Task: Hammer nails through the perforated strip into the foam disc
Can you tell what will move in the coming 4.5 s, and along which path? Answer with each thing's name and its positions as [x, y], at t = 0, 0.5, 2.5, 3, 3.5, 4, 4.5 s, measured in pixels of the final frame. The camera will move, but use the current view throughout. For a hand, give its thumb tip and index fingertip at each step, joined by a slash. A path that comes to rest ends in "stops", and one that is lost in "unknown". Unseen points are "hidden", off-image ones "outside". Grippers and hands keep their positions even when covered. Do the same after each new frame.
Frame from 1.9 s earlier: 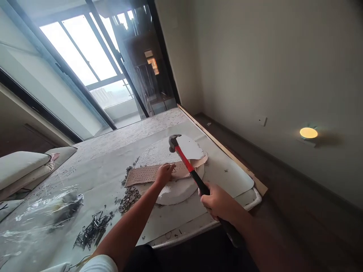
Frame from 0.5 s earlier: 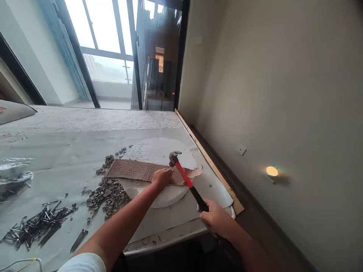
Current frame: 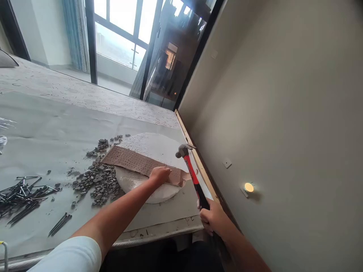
red and black claw hammer: [201, 196] [199, 203] [192, 202] [190, 192] [186, 196] [183, 209] [182, 210]
left hand: [168, 174]/[168, 176] [168, 174]/[168, 177] [161, 190]/[162, 181] [161, 191]/[162, 184] stops
right hand: [200, 217]/[198, 209] [199, 219]/[197, 211] [191, 219]/[192, 212] [188, 211]/[188, 204] [181, 216]/[183, 209] [183, 224]/[184, 217] [181, 227]/[182, 219]

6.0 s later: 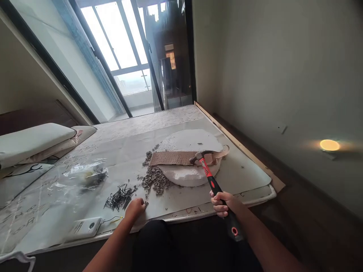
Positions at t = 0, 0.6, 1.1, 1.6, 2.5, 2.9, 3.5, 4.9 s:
red and black claw hammer: [216, 189] [215, 185] [213, 184] [217, 178] [226, 167] [224, 167] [221, 167] [216, 173]
dark metal nail: [145, 202] [144, 188] [161, 182] [170, 176] [199, 152] [198, 152] [199, 154] [200, 156]
left hand: [143, 205]/[144, 207] [145, 189]/[145, 189] [161, 185]/[163, 184] [174, 176]/[173, 178] [201, 151]/[200, 155] [201, 151]/[199, 156] [201, 153]/[200, 158] [201, 155]/[201, 159]
right hand: [216, 200]/[215, 196] [215, 173]/[205, 179] [209, 171]/[206, 176] unknown

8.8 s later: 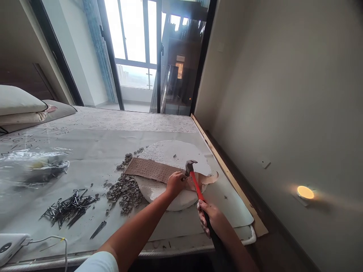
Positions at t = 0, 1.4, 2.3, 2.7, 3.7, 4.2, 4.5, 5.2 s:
red and black claw hammer: hidden [208, 208] [203, 214] [199, 220] [200, 206] [212, 208] [213, 210] [219, 211]
dark metal nail: hidden hidden hidden [108, 206] [167, 174] [189, 172] stops
left hand: [186, 179]/[186, 181] [186, 178]/[187, 179] [173, 177]/[174, 176] [108, 210]/[111, 210] [170, 177]/[171, 178] [191, 172]/[192, 174] [193, 173]/[194, 175] [193, 172]/[190, 177]

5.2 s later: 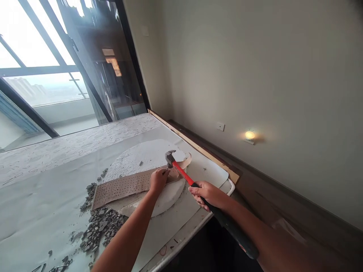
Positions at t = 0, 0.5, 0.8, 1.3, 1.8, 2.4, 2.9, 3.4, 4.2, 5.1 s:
red and black claw hammer: [200, 193] [197, 193] [195, 193] [196, 192] [196, 192] [194, 194] [194, 195] [194, 197] [192, 201] [193, 197]
right hand: [188, 188]/[196, 194] [181, 188]/[188, 194] [182, 188]/[188, 193] [184, 187]/[191, 192] [182, 189]/[188, 194] [180, 192]/[187, 196] [181, 193]/[188, 197] [182, 193]/[189, 199] [180, 196]/[187, 202] [180, 194]/[187, 199]

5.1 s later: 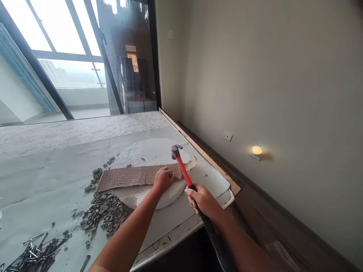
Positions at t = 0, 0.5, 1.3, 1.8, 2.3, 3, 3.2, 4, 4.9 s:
red and black claw hammer: [196, 196] [195, 197] [199, 216] [201, 216] [201, 211] [201, 212] [201, 212] [202, 211] [200, 209]
left hand: [173, 174]/[171, 180] [162, 169]/[160, 174] outside outside unknown
right hand: [184, 190]/[189, 196] [184, 194]/[188, 198] [189, 215]/[192, 211] [191, 213]/[194, 210] [194, 213]/[196, 209] [194, 214]/[196, 209] [194, 214]/[196, 209] [195, 214]/[196, 209] [188, 208]/[196, 206]

